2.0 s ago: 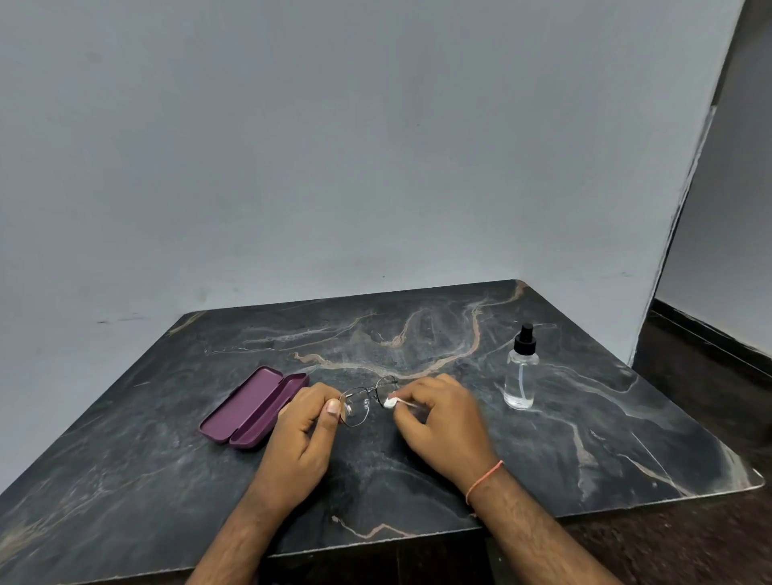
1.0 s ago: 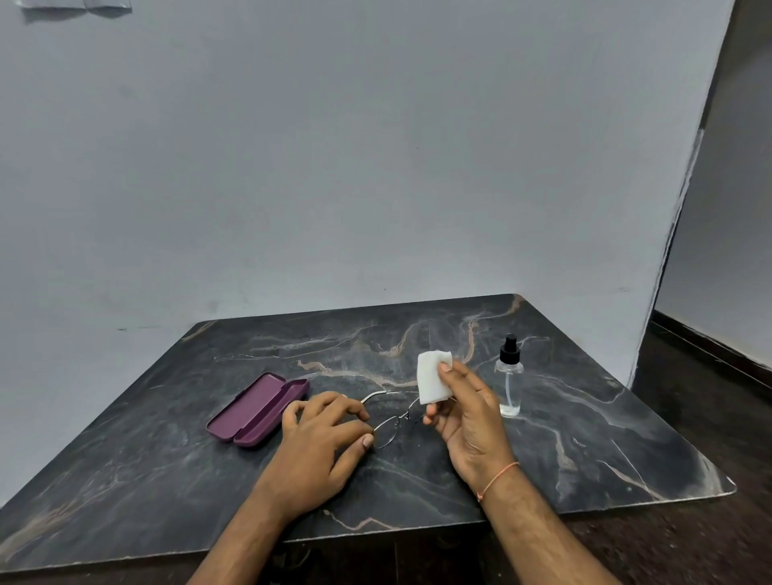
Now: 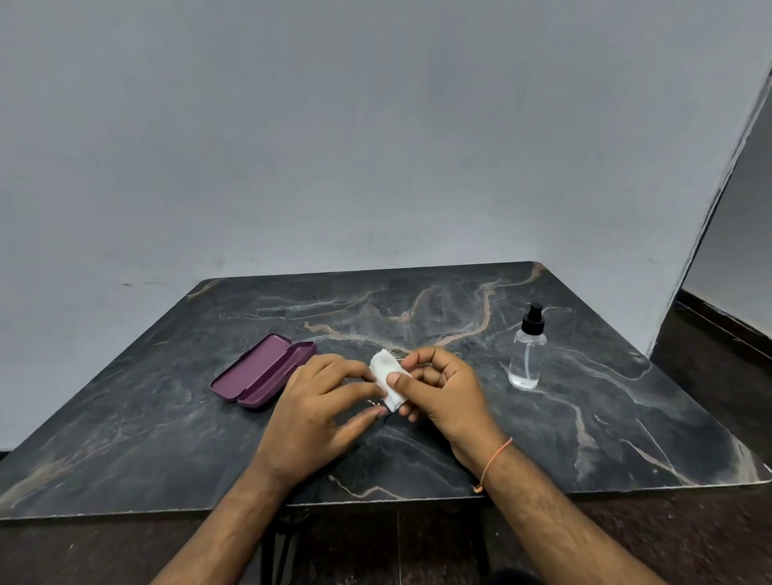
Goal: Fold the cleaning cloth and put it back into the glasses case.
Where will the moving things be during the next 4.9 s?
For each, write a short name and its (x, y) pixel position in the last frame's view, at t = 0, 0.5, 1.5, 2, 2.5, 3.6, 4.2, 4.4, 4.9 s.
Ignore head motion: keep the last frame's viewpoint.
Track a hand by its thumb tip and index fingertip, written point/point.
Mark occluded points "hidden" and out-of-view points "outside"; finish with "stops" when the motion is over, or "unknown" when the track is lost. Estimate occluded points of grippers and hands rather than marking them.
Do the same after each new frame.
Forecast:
white cleaning cloth: (388, 378) (380, 373) (381, 375) (377, 372) (377, 374) (253, 343) (267, 363) (267, 368) (272, 372)
left hand: (380, 408)/(377, 391) (367, 395)/(364, 380) (361, 390)/(368, 374) (338, 370)/(342, 364) (345, 389)/(343, 356) (240, 368)/(229, 397) (240, 377)/(241, 395) (237, 386)/(236, 401) (233, 388)/(233, 395)
right hand: (393, 377)/(403, 368) (379, 400)/(388, 358) (368, 398)/(388, 350) (403, 373)/(412, 338) (413, 371)/(416, 339) (290, 321)/(286, 315) (301, 344)/(298, 330) (302, 351)/(301, 332) (311, 366)/(306, 341)

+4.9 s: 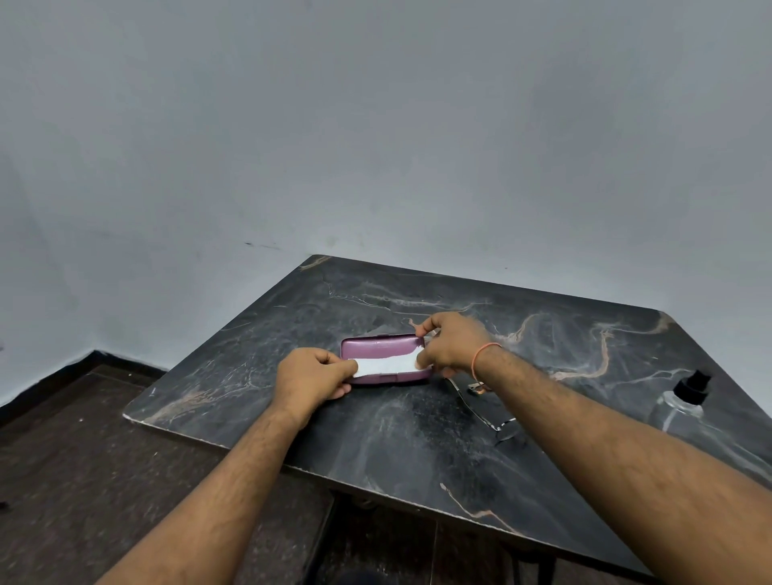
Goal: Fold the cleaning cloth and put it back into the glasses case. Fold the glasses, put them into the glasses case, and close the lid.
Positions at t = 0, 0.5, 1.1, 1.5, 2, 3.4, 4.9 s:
thin metal-framed glasses: (497, 420) (497, 420) (497, 420) (497, 420) (497, 420) (516, 414) (508, 434)
left hand: (350, 369)/(349, 375) (346, 375)/(341, 366) (360, 365)/(348, 360) (353, 371)/(348, 364) (355, 351)/(349, 364) (347, 354)/(351, 354) (477, 408)/(479, 436)
right hand: (422, 367)/(420, 341) (422, 373)/(411, 345) (418, 356)/(416, 349) (409, 385)/(413, 378) (420, 382)/(411, 371) (570, 401)/(561, 391) (554, 426)/(547, 417)

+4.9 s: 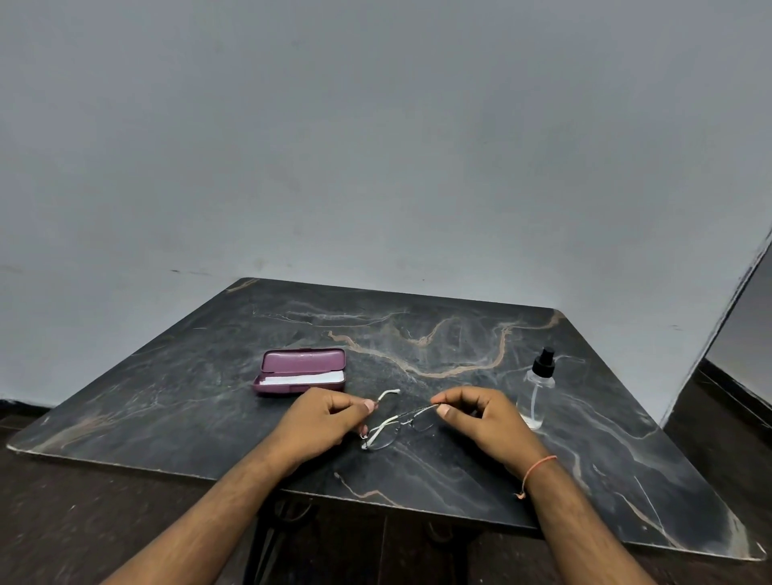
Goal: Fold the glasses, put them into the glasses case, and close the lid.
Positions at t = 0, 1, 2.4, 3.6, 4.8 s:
purple glasses case: (302, 372) (302, 372) (403, 412) stops
left hand: (371, 400)/(373, 425) (268, 361)/(259, 351) (379, 441)/(361, 403) (376, 438)/(365, 404) (379, 443)/(354, 363)
right hand: (439, 409)/(433, 402) (448, 401)/(442, 395) (451, 412)/(446, 406) (446, 420)/(444, 424) (419, 454)/(452, 356)

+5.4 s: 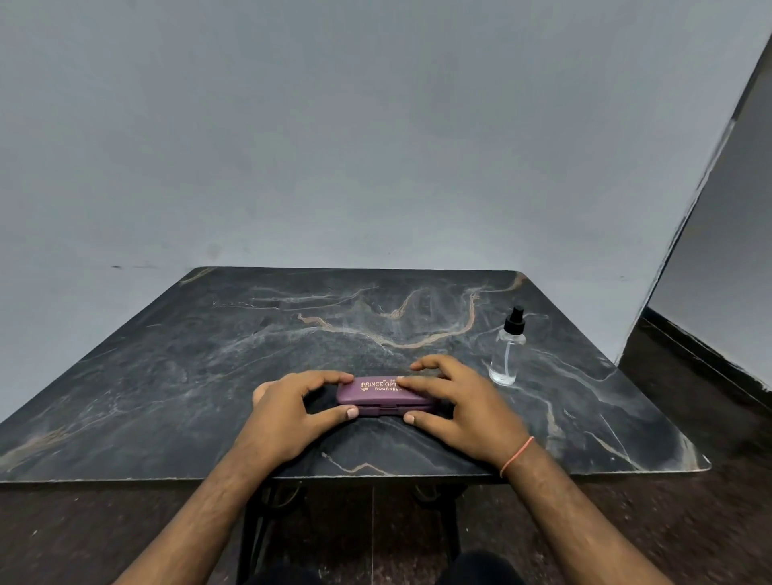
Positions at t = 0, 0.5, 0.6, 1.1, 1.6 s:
left hand: (359, 412)/(356, 380) (357, 403)/(354, 375) (358, 405)/(354, 374) (355, 406)/(353, 374) (350, 412)/(341, 385)

